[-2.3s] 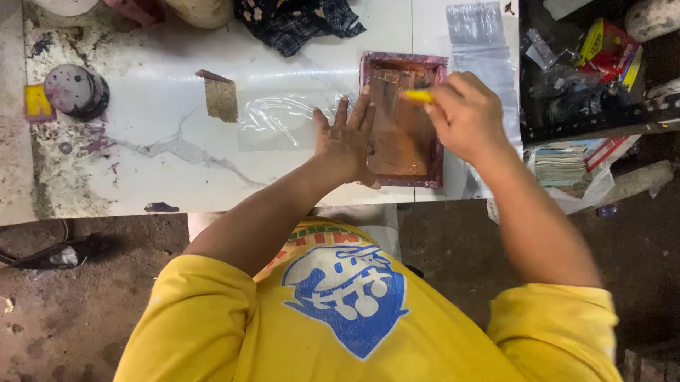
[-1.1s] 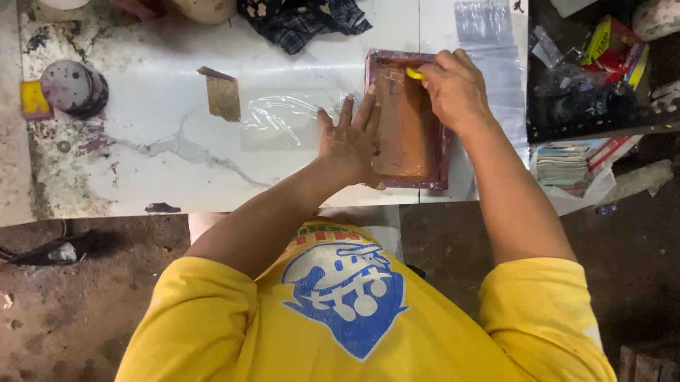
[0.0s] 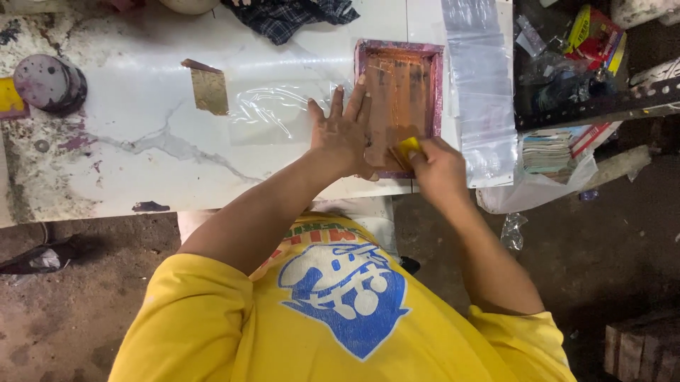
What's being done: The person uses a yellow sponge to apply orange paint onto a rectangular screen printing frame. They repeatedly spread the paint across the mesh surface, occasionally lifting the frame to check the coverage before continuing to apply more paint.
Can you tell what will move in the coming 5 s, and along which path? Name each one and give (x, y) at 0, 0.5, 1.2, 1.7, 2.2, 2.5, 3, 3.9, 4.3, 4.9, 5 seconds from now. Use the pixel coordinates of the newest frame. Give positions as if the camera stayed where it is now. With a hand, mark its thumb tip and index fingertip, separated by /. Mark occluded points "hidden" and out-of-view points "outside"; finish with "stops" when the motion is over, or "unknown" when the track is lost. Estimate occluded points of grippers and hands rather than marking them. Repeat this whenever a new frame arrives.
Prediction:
small yellow sponge squeegee: (409, 150) (409, 146) (424, 109) (396, 59) (394, 126) (396, 159) (419, 85) (397, 64) (395, 150) (404, 172) (404, 172)
left hand: (373, 179)/(367, 101) (374, 179)/(366, 101) (375, 180)/(370, 95) (376, 181)/(369, 95) (378, 176)/(368, 100) (377, 176)/(367, 101) (377, 181)/(366, 102) (377, 181)/(367, 103) (376, 179)/(366, 103) (378, 180)/(366, 102) (371, 169)/(339, 95)
right hand: (413, 154)/(413, 144) (416, 152)/(421, 153) (431, 110)/(435, 124) (415, 64)/(402, 55) (400, 128)/(402, 133) (407, 160)/(408, 165) (428, 89)/(431, 90) (405, 71)/(403, 67) (405, 153)/(405, 155) (431, 171)/(439, 153) (444, 169)/(451, 156)

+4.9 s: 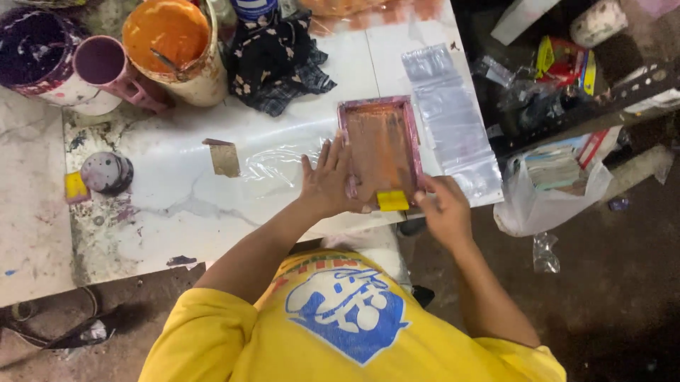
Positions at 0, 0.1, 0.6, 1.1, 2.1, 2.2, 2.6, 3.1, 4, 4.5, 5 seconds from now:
small yellow sponge squeegee: (392, 201) (392, 201) (392, 201) (392, 201) (416, 210) (397, 212) (341, 225) (343, 220) (348, 208) stops
pink rectangular screen printing frame: (381, 153) (381, 153) (384, 155) (387, 153) (404, 150) (384, 156) (324, 170) (331, 170) (335, 161) (332, 161) (329, 159)
left hand: (370, 209)/(349, 145) (362, 201)/(326, 144) (295, 190)/(270, 158) (281, 184)/(269, 157) (295, 201)/(280, 170) (306, 206)/(298, 180) (298, 209)/(292, 200) (303, 200)/(291, 185) (316, 191)/(299, 174) (306, 190)/(292, 170) (304, 191)/(290, 174)
right hand: (418, 195)/(421, 178) (429, 192)/(434, 179) (418, 187)/(426, 185) (423, 182)/(427, 182) (439, 192)/(438, 189) (422, 193)/(422, 190) (365, 207)/(371, 205) (364, 206)/(373, 201) (376, 193)/(375, 187) (400, 159)/(402, 149) (393, 143)/(393, 136)

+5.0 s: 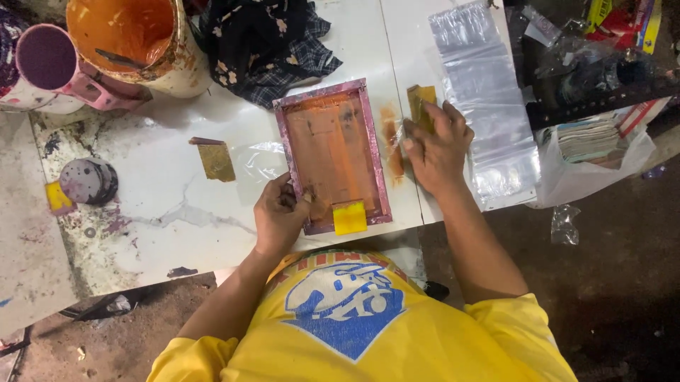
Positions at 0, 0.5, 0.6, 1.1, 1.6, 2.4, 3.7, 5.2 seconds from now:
small yellow sponge squeegee: (348, 216) (347, 221) (338, 228) (293, 227) (293, 228) (362, 213) (318, 212) (368, 207)
pink rectangular screen printing frame: (333, 156) (330, 159) (321, 162) (262, 163) (262, 168) (349, 155) (290, 151) (353, 149)
left hand: (305, 197)/(288, 177) (304, 198)/(285, 177) (296, 204)/(278, 184) (242, 216)/(223, 201) (240, 220)/(220, 202) (317, 191)/(303, 170) (267, 197)/(248, 179) (320, 189)/(311, 167)
right hand: (407, 140)/(407, 127) (405, 156)/(407, 142) (412, 157)/(409, 137) (404, 146)/(406, 137) (352, 160)/(358, 133) (406, 208)/(401, 195) (420, 179)/(415, 169) (401, 201)/(405, 186)

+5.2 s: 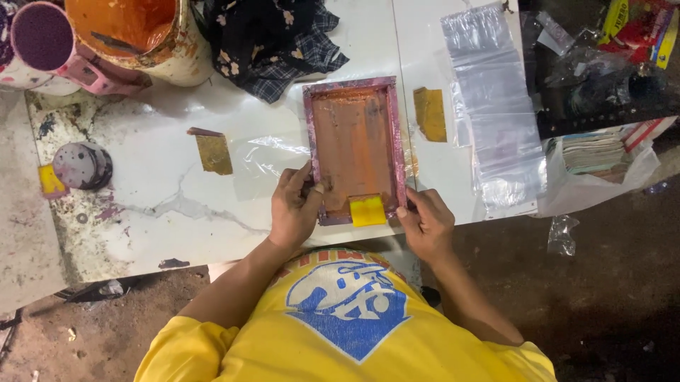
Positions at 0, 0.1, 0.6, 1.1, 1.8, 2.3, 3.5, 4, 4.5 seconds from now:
right hand: (400, 207)/(406, 191) (398, 208)/(404, 193) (396, 211)/(403, 193) (396, 212)/(404, 194) (394, 215)/(402, 193) (391, 224)/(399, 195) stops

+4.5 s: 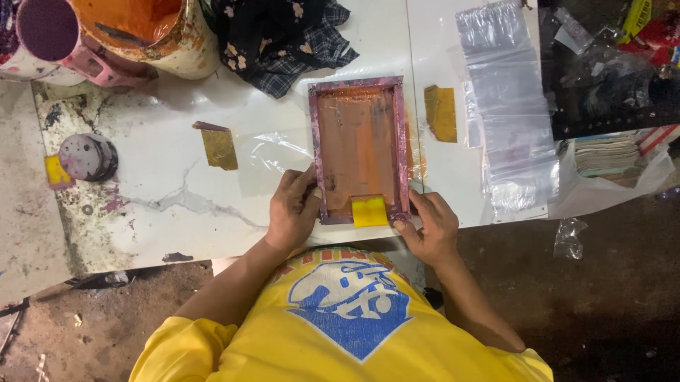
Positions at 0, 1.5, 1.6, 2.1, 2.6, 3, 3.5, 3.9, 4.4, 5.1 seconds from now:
left hand: (316, 191)/(314, 169) (314, 194)/(313, 170) (314, 194)/(313, 170) (314, 197)/(314, 171) (313, 196)/(311, 171) (315, 194)/(311, 170) (315, 195)/(312, 170) (318, 194)/(313, 170) (317, 193)/(312, 170) (297, 262)/(301, 253)
right hand: (395, 221)/(407, 193) (394, 219)/(407, 195) (394, 218)/(406, 194) (393, 221)/(405, 195) (391, 219)/(405, 194) (393, 215)/(404, 194) (392, 215)/(403, 195) (391, 217)/(403, 196) (390, 215)/(402, 196) (418, 202)/(423, 183)

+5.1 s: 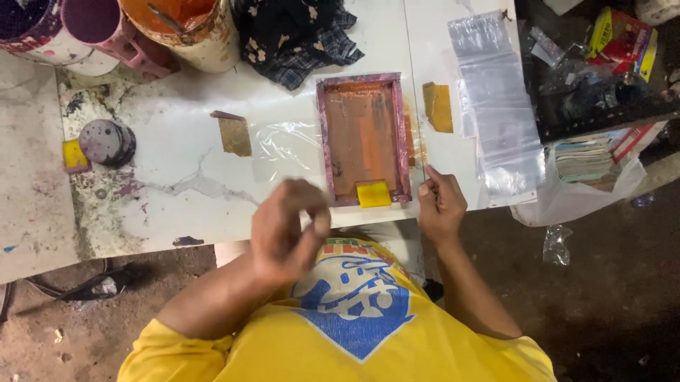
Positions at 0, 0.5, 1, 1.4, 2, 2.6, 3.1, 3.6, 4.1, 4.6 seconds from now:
small yellow sponge squeegee: (373, 193) (373, 193) (373, 193) (370, 195) (366, 179) (368, 180) (367, 109) (356, 93) (357, 177) (375, 147)
left hand: (325, 216)/(330, 206) (384, 351)/(352, 365) (314, 186)/(322, 171) (338, 184)/(327, 153) (351, 203)/(329, 152) (347, 205)/(328, 153) (346, 205)/(329, 154) (347, 209)/(330, 158) (351, 199)/(327, 160) (346, 205)/(329, 159)
right hand: (423, 185)/(428, 168) (432, 185)/(435, 167) (407, 202)/(413, 186) (371, 205)/(368, 196) (371, 186)/(372, 180) (375, 185)/(379, 183) (378, 116)/(380, 111) (362, 94)/(368, 97) (361, 178)/(373, 179) (384, 148)/(386, 146)

